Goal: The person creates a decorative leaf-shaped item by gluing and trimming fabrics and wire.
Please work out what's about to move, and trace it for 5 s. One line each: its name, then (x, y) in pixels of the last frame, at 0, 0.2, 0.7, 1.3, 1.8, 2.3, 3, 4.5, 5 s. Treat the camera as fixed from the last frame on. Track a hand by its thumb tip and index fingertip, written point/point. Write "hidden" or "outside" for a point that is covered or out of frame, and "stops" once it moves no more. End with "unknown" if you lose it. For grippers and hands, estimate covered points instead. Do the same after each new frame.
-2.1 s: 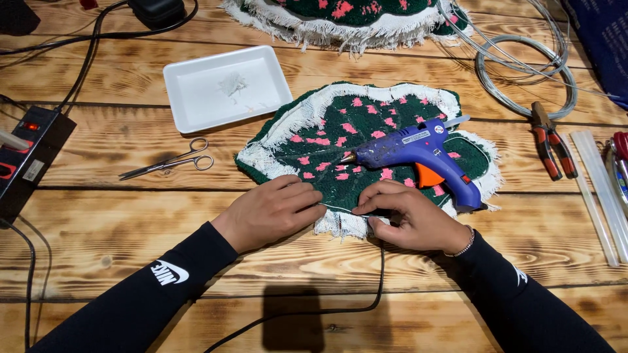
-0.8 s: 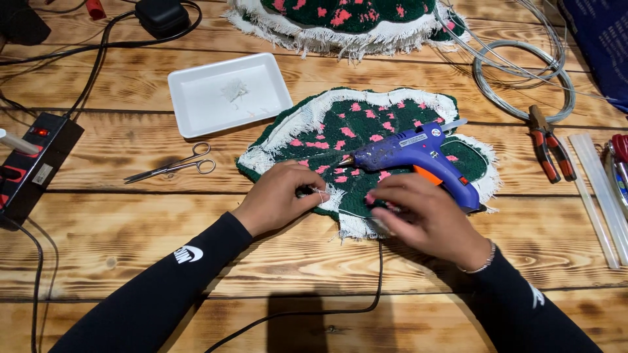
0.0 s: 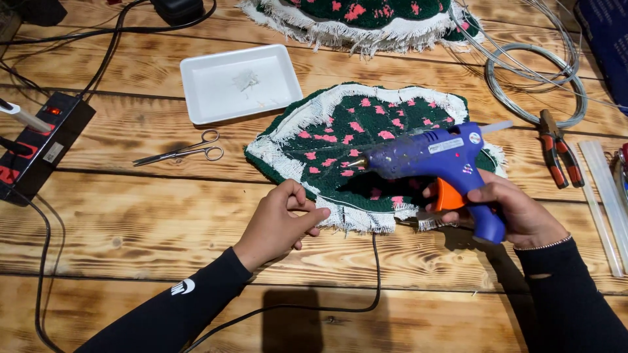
blue hot glue gun: (442, 163) (444, 168) (434, 176) (416, 176) (415, 176) (417, 176) (420, 178) (424, 178) (430, 178)
right hand: (465, 191)/(438, 175) (466, 202)/(436, 184) (441, 174)/(422, 192) (419, 172)/(408, 193) (419, 172)/(408, 196) (421, 173)/(412, 195) (423, 176)/(419, 205) (429, 180)/(427, 204) (434, 180)/(435, 208)

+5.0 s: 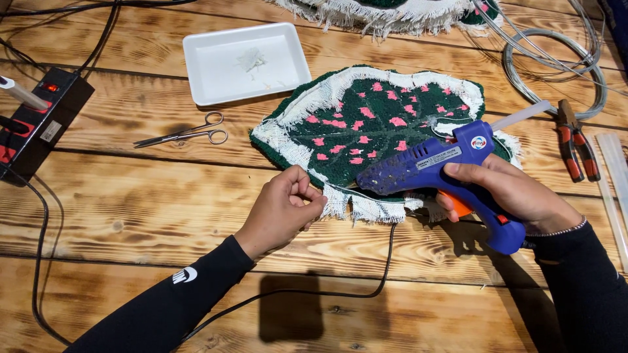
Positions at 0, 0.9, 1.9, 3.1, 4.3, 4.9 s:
blue hot glue gun: (446, 167) (452, 170) (472, 161) (457, 145) stops
left hand: (324, 200)/(303, 194) (324, 200)/(303, 194) (324, 200)/(304, 196) (331, 178)/(328, 171) (321, 177)/(326, 173) (310, 186)/(334, 168)
right hand: (447, 169)/(446, 198) (454, 172)/(447, 194) (478, 159)/(456, 170) (337, 192)/(349, 175) (340, 187)/(356, 172) (341, 190)/(350, 173)

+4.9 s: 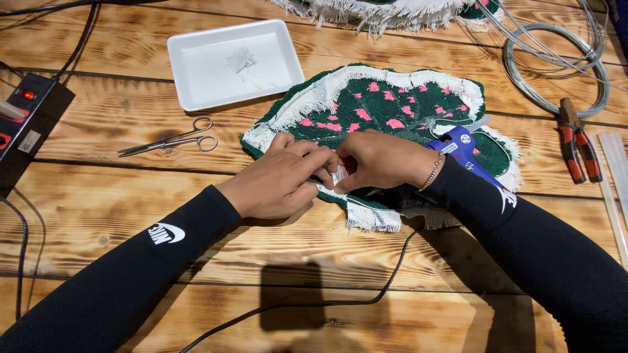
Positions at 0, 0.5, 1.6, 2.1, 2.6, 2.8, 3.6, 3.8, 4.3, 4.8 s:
left hand: (309, 189)/(332, 170) (305, 172)/(318, 155) (286, 171)/(287, 148) stops

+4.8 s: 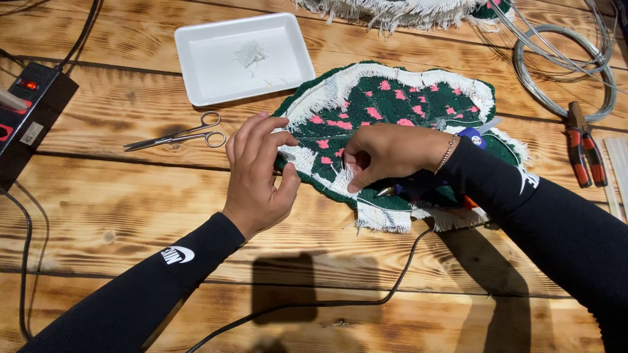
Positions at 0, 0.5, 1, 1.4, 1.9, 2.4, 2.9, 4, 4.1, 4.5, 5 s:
blue hot glue gun: (469, 140) (469, 140) (469, 140) (469, 140) (469, 140) (469, 140) (469, 140) (470, 160) (470, 161) (461, 161) (460, 156)
green and pink tufted leaf with white fringe: (388, 121) (390, 123) (392, 123) (393, 120) (392, 120) (406, 144) stops
left hand: (291, 168)/(292, 145) (291, 169)/(292, 145) (291, 168)/(293, 145) (291, 167)/(292, 144) (292, 167)/(293, 145) (323, 175)/(323, 156) (350, 201)/(350, 186) (353, 224)/(362, 212) stops
right hand: (351, 192)/(360, 173) (351, 195)/(363, 175) (354, 196)/(362, 176) (353, 192)/(362, 174) (344, 188)/(358, 172) (368, 157)/(356, 152) (436, 121)/(449, 144) (487, 185)/(471, 164) (483, 184)/(471, 163) (477, 184)/(472, 162) (483, 187)/(479, 158)

